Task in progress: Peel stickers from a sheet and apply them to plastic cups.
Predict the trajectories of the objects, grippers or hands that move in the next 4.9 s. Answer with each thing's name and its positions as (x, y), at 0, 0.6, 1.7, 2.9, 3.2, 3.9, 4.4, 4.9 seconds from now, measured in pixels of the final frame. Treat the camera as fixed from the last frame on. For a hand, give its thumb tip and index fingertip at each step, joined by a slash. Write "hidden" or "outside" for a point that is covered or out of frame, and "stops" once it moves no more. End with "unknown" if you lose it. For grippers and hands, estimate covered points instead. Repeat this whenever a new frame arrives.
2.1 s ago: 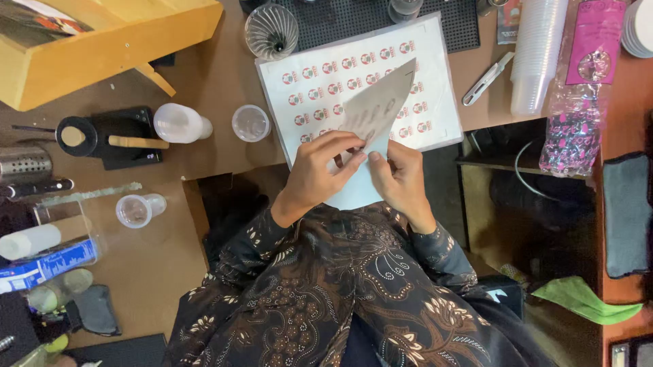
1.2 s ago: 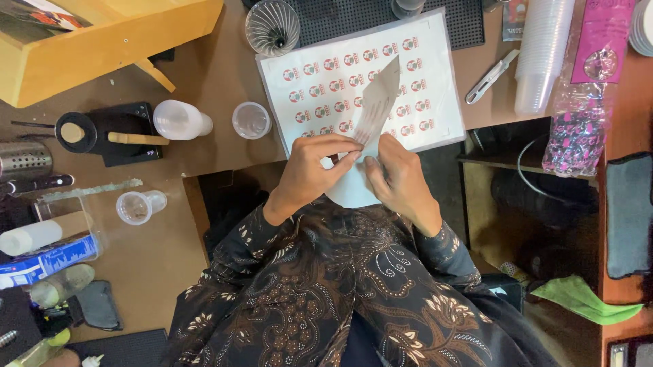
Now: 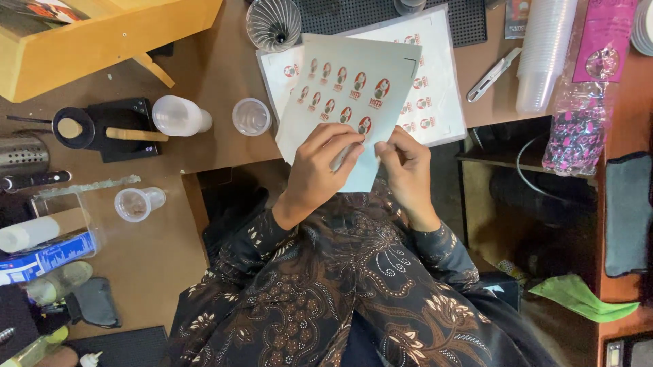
partly used white sheet of red logo stickers: (342, 110) (368, 121) (351, 109) (332, 127) (355, 96) (355, 97) (354, 108) (357, 118)
left hand: (359, 145)/(364, 138) (360, 147)/(363, 143) (360, 143)/(362, 139) (367, 155)/(366, 146) (368, 148)/(366, 135) (366, 145)/(369, 138) (358, 146)/(360, 138) (356, 145)/(355, 139)
right hand: (381, 144)/(379, 158) (378, 145)/(366, 147) (374, 144)/(367, 143) (377, 137)/(374, 152) (377, 138)/(372, 151) (380, 150)/(379, 152) (370, 144)/(360, 139) (366, 144)/(359, 145)

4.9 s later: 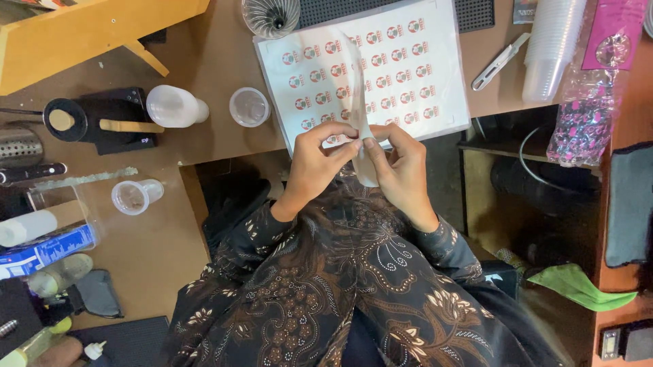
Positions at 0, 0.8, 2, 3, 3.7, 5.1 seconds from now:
partly used white sheet of red logo stickers: (359, 110) (360, 115) (387, 146) (352, 123) (344, 118) (340, 99)
left hand: (359, 139)/(357, 132) (357, 141)/(359, 133) (337, 113)/(351, 91) (351, 140)/(360, 136) (332, 153)/(346, 146) (337, 153)/(348, 150)
right hand: (368, 138)/(361, 139) (367, 138)/(362, 135) (424, 71)/(417, 67) (361, 141)/(374, 125) (361, 151)/(359, 143) (350, 159)/(354, 146)

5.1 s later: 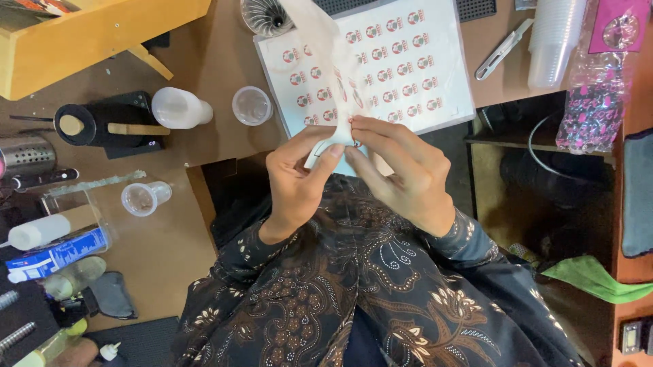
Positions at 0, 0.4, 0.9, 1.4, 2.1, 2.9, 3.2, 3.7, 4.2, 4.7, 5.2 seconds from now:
partly used white sheet of red logo stickers: (337, 87) (327, 83) (333, 83) (351, 92) (309, 121) (313, 122) (317, 104) (358, 52) (354, 85) (374, 68) (356, 81)
left hand: (336, 142)/(347, 138) (332, 143)/(344, 134) (338, 143)/(349, 134) (325, 136)/(329, 146) (334, 150)/(323, 163) (342, 147)/(342, 155) (335, 150)/(339, 152) (314, 114)/(323, 108) (338, 127)/(341, 128) (372, 208)/(374, 199) (380, 147)/(372, 131)
right hand: (349, 147)/(352, 133) (348, 139)/(348, 133) (353, 131)/(348, 127) (338, 143)/(342, 132) (338, 152)/(338, 144) (357, 146)/(350, 145) (344, 145)/(346, 134) (363, 175)/(363, 159) (354, 142)/(362, 140) (387, 126)/(383, 136) (386, 144)/(379, 153)

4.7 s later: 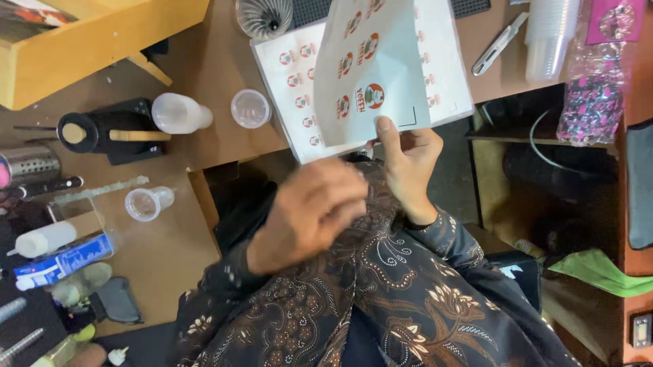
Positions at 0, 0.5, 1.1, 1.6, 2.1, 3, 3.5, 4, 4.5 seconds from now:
partly used white sheet of red logo stickers: (367, 66) (348, 79) (367, 135) (366, 132) (354, 144) (348, 129) (360, 140) (356, 138) (342, 126)
left hand: (367, 205)/(369, 195) (373, 144)/(365, 128) (356, 152)/(358, 145) (351, 151)/(353, 144) (347, 146)/(349, 141) (353, 151)/(353, 141) (354, 144)/(354, 139) (347, 143)/(353, 142) (353, 142)/(355, 137)
right hand: (382, 124)/(379, 134) (381, 141)/(374, 150) (371, 141)/(363, 148) (363, 142)/(356, 151) (366, 141)/(361, 153) (368, 143)/(361, 151) (363, 147)/(360, 149) (360, 142)/(359, 151) (364, 135)/(358, 142)

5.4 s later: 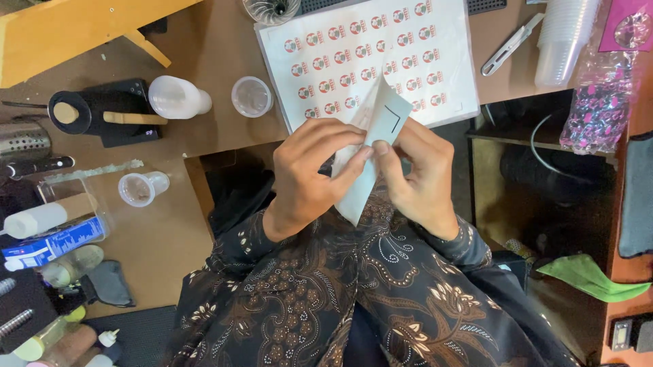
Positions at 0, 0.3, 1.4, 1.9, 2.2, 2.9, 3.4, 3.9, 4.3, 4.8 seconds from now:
partly used white sheet of red logo stickers: (369, 141) (370, 138) (350, 137) (360, 149) (359, 140) (349, 116) (335, 120) (339, 130) stops
left hand: (369, 147)/(365, 141) (367, 149)/(370, 146) (339, 127)/(332, 78) (349, 141)/(354, 139) (343, 128)/(331, 143) (335, 133)/(343, 137) (329, 141)/(339, 133) (330, 142)/(337, 134) (331, 144)/(336, 144) (332, 150)/(338, 142)
right hand: (388, 138)/(377, 154) (390, 142)/(378, 158) (395, 139)/(388, 146) (405, 98)/(408, 94) (396, 84)/(426, 65) (344, 138)/(356, 119) (350, 140)/(350, 128) (355, 137)/(350, 130) (356, 137)/(348, 131) (358, 140)/(352, 136)

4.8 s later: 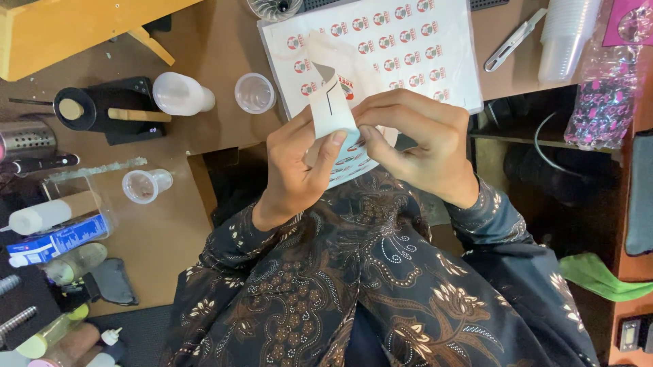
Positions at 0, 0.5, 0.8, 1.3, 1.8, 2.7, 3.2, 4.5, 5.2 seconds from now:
partly used white sheet of red logo stickers: (345, 114) (342, 116) (333, 111) (333, 107) (333, 109) (338, 129) (338, 117) stops
left hand: (338, 133)/(344, 127) (331, 131)/(331, 143) (339, 137)/(347, 129) (341, 133)/(342, 141) (340, 132)/(346, 133) (345, 131)/(346, 145) (332, 127)/(330, 150) (343, 137)/(348, 130) (346, 140)/(350, 129)
right hand: (364, 123)/(357, 119) (350, 136)/(351, 125) (351, 134)/(353, 127) (360, 124)/(357, 121) (357, 128)/(355, 123) (364, 122)/(361, 131) (351, 135)/(344, 125) (358, 121)/(353, 123) (356, 121)/(359, 126)

